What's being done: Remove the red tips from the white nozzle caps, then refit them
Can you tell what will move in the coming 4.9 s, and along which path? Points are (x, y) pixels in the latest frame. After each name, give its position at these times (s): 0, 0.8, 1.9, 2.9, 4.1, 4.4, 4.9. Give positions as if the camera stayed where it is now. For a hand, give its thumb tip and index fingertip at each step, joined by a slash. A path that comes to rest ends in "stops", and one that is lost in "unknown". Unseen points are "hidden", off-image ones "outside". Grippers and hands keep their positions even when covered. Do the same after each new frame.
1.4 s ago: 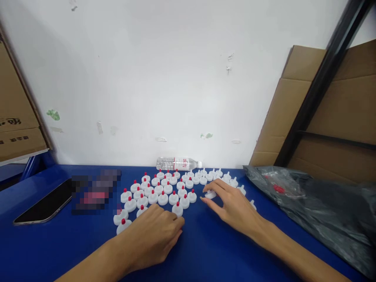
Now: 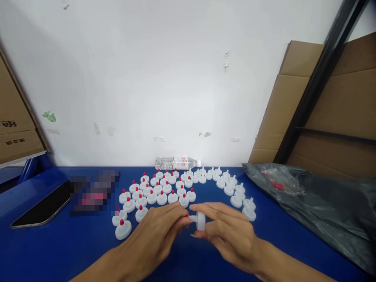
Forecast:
white nozzle cap: (199, 221) (204, 197) (200, 190) stops
white nozzle cap: (229, 190) hidden hidden (215, 195) (199, 211) (200, 211) (201, 223)
small red tip: (187, 215) (199, 193) (200, 184) stops
left hand: (186, 219)/(183, 235) (178, 224)/(182, 220) (175, 221)/(175, 230) (182, 213)/(187, 214) (183, 215)/(192, 211) (184, 215)/(190, 208) (184, 221)/(185, 228)
right hand: (202, 233)/(204, 238) (202, 202)/(199, 199) (218, 188)/(221, 181) (215, 199)/(211, 188) (198, 221)/(190, 204) (197, 222)/(190, 204) (197, 242)/(191, 209)

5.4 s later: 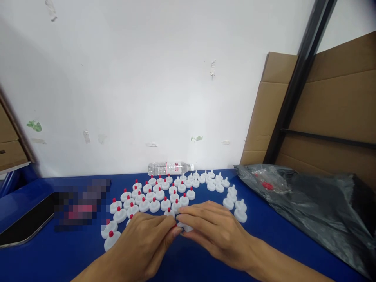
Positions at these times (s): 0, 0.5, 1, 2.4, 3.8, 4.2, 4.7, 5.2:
white nozzle cap: (186, 226) (187, 230) (188, 229) (190, 223) (204, 202) (204, 202) (200, 198) (196, 193)
white nozzle cap: (211, 186) (211, 186) (211, 186) (211, 186) hidden hidden (203, 209) (202, 201)
small red tip: (176, 227) (176, 227) (177, 228) (181, 221) (205, 195) (205, 195) (201, 193) (197, 188)
left hand: (174, 229)/(173, 241) (176, 230)/(173, 240) (178, 230)/(174, 238) (173, 228)/(172, 238) (168, 236)/(169, 242) (174, 238)/(177, 244) (172, 240)/(177, 244) (175, 232)/(180, 231)
right hand: (188, 234)/(178, 219) (185, 240)/(179, 227) (188, 237)/(179, 228) (188, 231)/(185, 220) (206, 187)/(204, 189) (207, 185)/(209, 195) (199, 201)/(206, 213) (196, 205)/(197, 202)

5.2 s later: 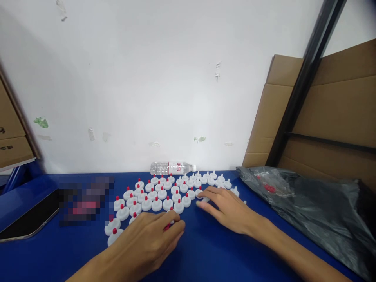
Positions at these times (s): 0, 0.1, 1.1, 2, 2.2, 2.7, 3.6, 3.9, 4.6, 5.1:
white nozzle cap: (204, 201) (205, 203) (195, 222) (196, 216) (203, 192) (204, 192) stops
white nozzle cap: (223, 189) (223, 189) (223, 189) (223, 189) hidden hidden hidden hidden (197, 209) (193, 215)
small red tip: (170, 225) hidden hidden (186, 214) hidden hidden (207, 184) stops
small red tip: hidden hidden hidden hidden hidden hidden hidden (170, 225) (177, 219) (182, 215)
left hand: (179, 231)/(183, 230) (178, 223)/(181, 221) (179, 225)/(187, 219) (175, 218)/(181, 218) (166, 219)/(177, 209) (165, 234)/(167, 237) (162, 235)/(165, 245) (171, 226)/(173, 232) (171, 214)/(182, 210) (177, 219)/(185, 212)
right hand: (200, 205)/(199, 203) (198, 215)/(195, 204) (194, 237)/(191, 223) (192, 231)/(188, 226) (203, 198)/(199, 194) (206, 195)/(202, 184) (216, 184)/(217, 182) (216, 190)/(216, 186) (198, 218)/(190, 206) (196, 227)/(192, 221)

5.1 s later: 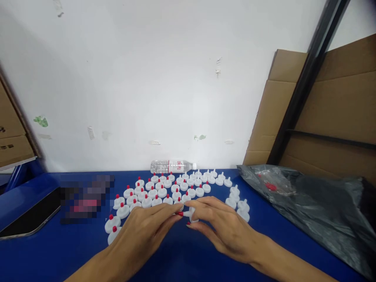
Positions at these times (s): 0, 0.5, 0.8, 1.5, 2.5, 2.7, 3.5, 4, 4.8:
white nozzle cap: (192, 214) (191, 226) (193, 194) (214, 189) stops
white nozzle cap: (234, 197) (234, 197) (234, 197) (234, 197) (234, 197) (234, 197) (235, 194) (206, 209) (195, 220)
small red tip: (181, 214) (180, 227) (194, 209) (215, 183) stops
left hand: (177, 218)/(185, 210) (168, 229)/(177, 240) (178, 223)/(184, 223) (172, 224)/(167, 238) (182, 230)/(196, 224) (184, 231)/(191, 226) (172, 218)/(180, 219) (172, 215)/(179, 216) (179, 228)/(188, 224)
right hand: (195, 226)/(191, 219) (196, 236)/(190, 240) (208, 204)/(189, 200) (214, 180)/(213, 178) (187, 227)/(187, 214) (187, 226)/(184, 211) (232, 194)/(233, 195) (205, 219)/(203, 209) (193, 235)/(187, 212)

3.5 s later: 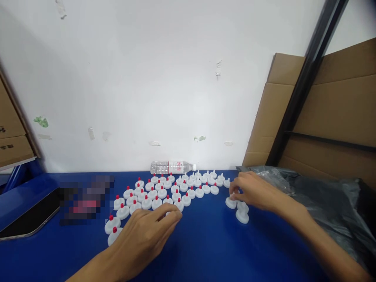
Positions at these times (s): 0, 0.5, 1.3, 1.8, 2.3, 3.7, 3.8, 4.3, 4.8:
white nozzle cap: (234, 196) (206, 211) (196, 221) (194, 224) (193, 234) (227, 179) (227, 181) (223, 190) (223, 190)
small red tip: hidden hidden hidden (182, 221) (182, 229) (221, 176) (222, 177) (224, 185) (224, 184)
left hand: (173, 219)/(181, 220) (173, 216)/(179, 217) (180, 229)/(188, 225) (181, 225)/(183, 224) (176, 232)/(183, 243) (162, 231)/(163, 234) (162, 231)/(164, 234) (166, 230)/(168, 237) (173, 224)/(171, 230)
right hand: (232, 195)/(233, 197) (206, 220)/(203, 211) (193, 236)/(187, 213) (189, 242)/(185, 215) (189, 250)/(183, 226) (222, 177)/(224, 176) (223, 178)/(224, 178) (224, 184)/(225, 184) (230, 196)/(233, 195)

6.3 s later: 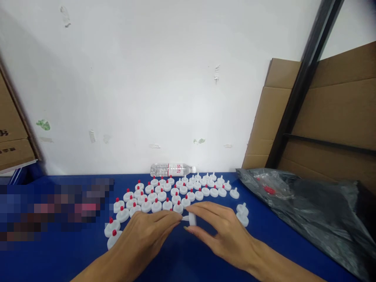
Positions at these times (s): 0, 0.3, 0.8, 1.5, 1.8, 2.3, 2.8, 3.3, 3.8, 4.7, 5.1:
white nozzle cap: (191, 219) (191, 220) (190, 228) (229, 175) (238, 184) (231, 196) stops
white nozzle cap: (234, 193) (234, 193) (234, 193) (234, 193) (234, 193) (235, 192) (236, 192) (225, 177) (200, 206) (196, 227) (193, 227)
small red tip: hidden (179, 219) (179, 228) (222, 173) (233, 180) (232, 190) stops
left hand: (175, 223)/(182, 221) (177, 223)/(185, 215) (174, 230)/(178, 243) (164, 225)/(161, 236) (162, 230)/(158, 237) (163, 237)/(161, 241) (161, 235)/(161, 241) (160, 234)/(160, 240) (171, 229)/(175, 237) (177, 231)/(188, 228) (180, 230)/(180, 238)
right hand: (191, 230)/(184, 210) (191, 232)/(184, 211) (191, 241)/(182, 219) (227, 174)/(226, 173) (236, 181)/(239, 184) (232, 191)/(234, 193) (239, 188)/(240, 190) (228, 175)/(229, 176) (199, 212)/(195, 207) (193, 252)/(189, 219) (193, 246)/(190, 230)

